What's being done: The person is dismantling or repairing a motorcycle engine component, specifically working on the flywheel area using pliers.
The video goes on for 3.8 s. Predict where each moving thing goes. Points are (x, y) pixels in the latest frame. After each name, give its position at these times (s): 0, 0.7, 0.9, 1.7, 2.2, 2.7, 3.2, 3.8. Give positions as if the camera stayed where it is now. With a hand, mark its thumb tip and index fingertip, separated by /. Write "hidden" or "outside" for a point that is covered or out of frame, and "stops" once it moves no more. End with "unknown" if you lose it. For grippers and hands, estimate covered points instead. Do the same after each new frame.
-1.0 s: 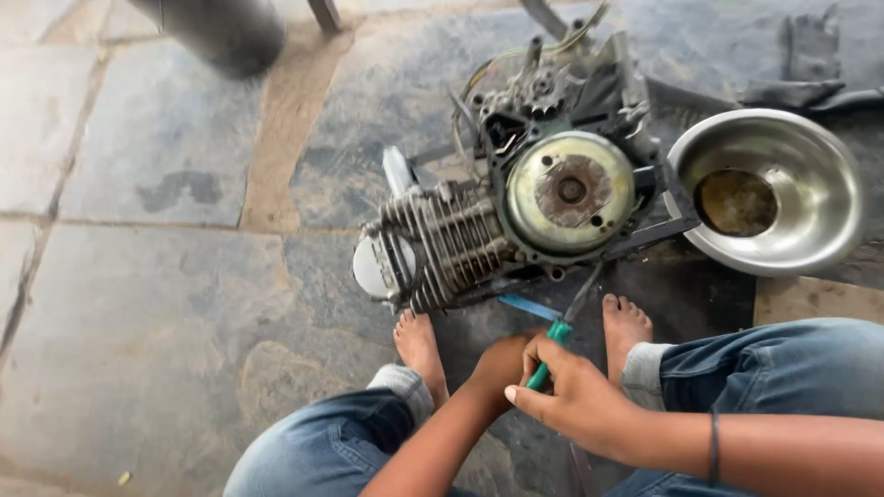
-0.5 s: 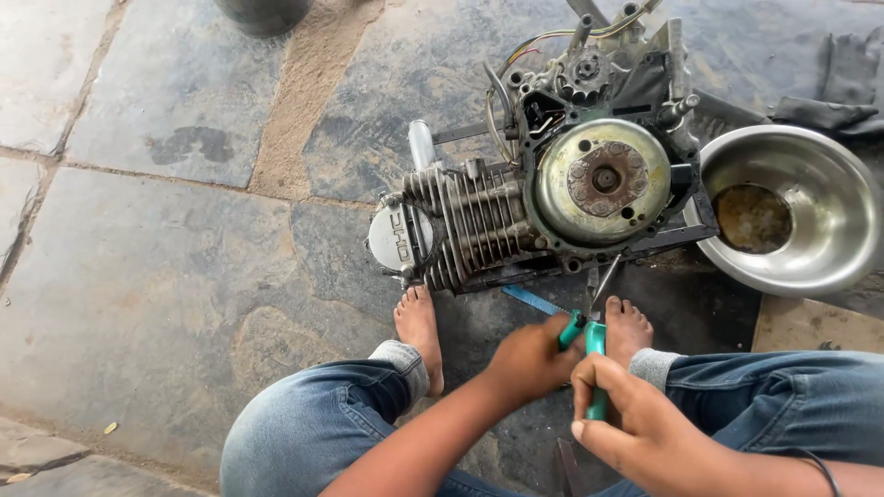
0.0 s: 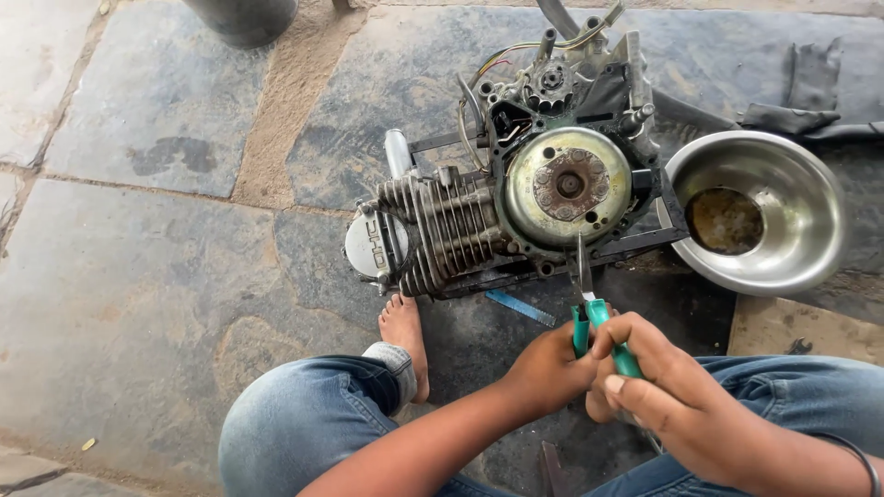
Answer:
green-handled pliers (snips): (590, 312) (636, 279) (632, 285) (649, 268) (644, 287) (653, 284) (631, 276) (613, 282)
left hand: (601, 359)/(606, 338) (663, 335)/(659, 342) (659, 336)/(649, 338) (682, 328)/(672, 326) (669, 322)/(638, 307) (672, 304)/(649, 295) (642, 296)/(636, 288) (605, 268)/(623, 293)
right hand: (613, 390)/(601, 357) (654, 268)/(660, 262) (647, 313)/(650, 296) (704, 278)/(665, 253) (642, 308)/(639, 282) (686, 308)/(672, 291) (642, 272)/(630, 266) (618, 284)/(604, 247)

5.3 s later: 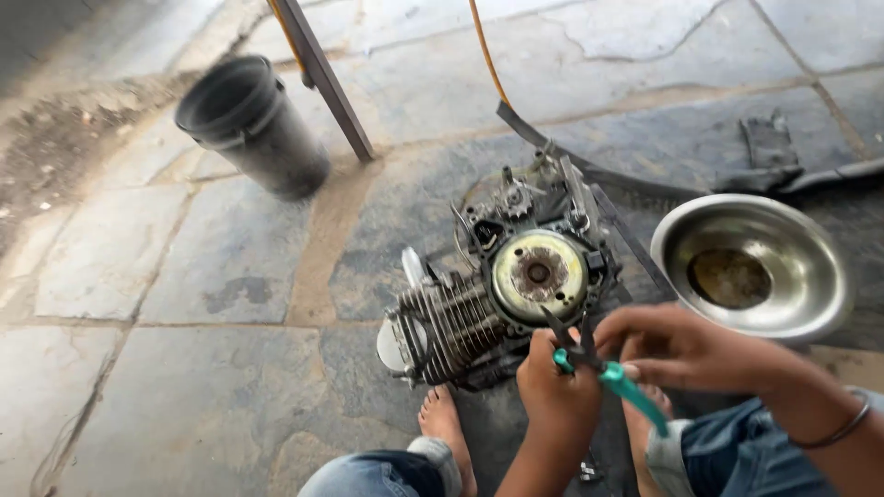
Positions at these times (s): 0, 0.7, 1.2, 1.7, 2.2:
green-handled pliers (snips): (591, 366) (511, 331) (663, 194) (658, 188) (640, 189)
left hand: (581, 336)/(564, 352) (521, 309)/(499, 300) (480, 312)/(464, 301) (466, 326)/(448, 318) (461, 325)/(444, 321)
right hand: (628, 373)/(594, 340) (529, 363)/(515, 308) (629, 240)/(678, 181) (626, 223)/(658, 170) (619, 230)/(647, 186)

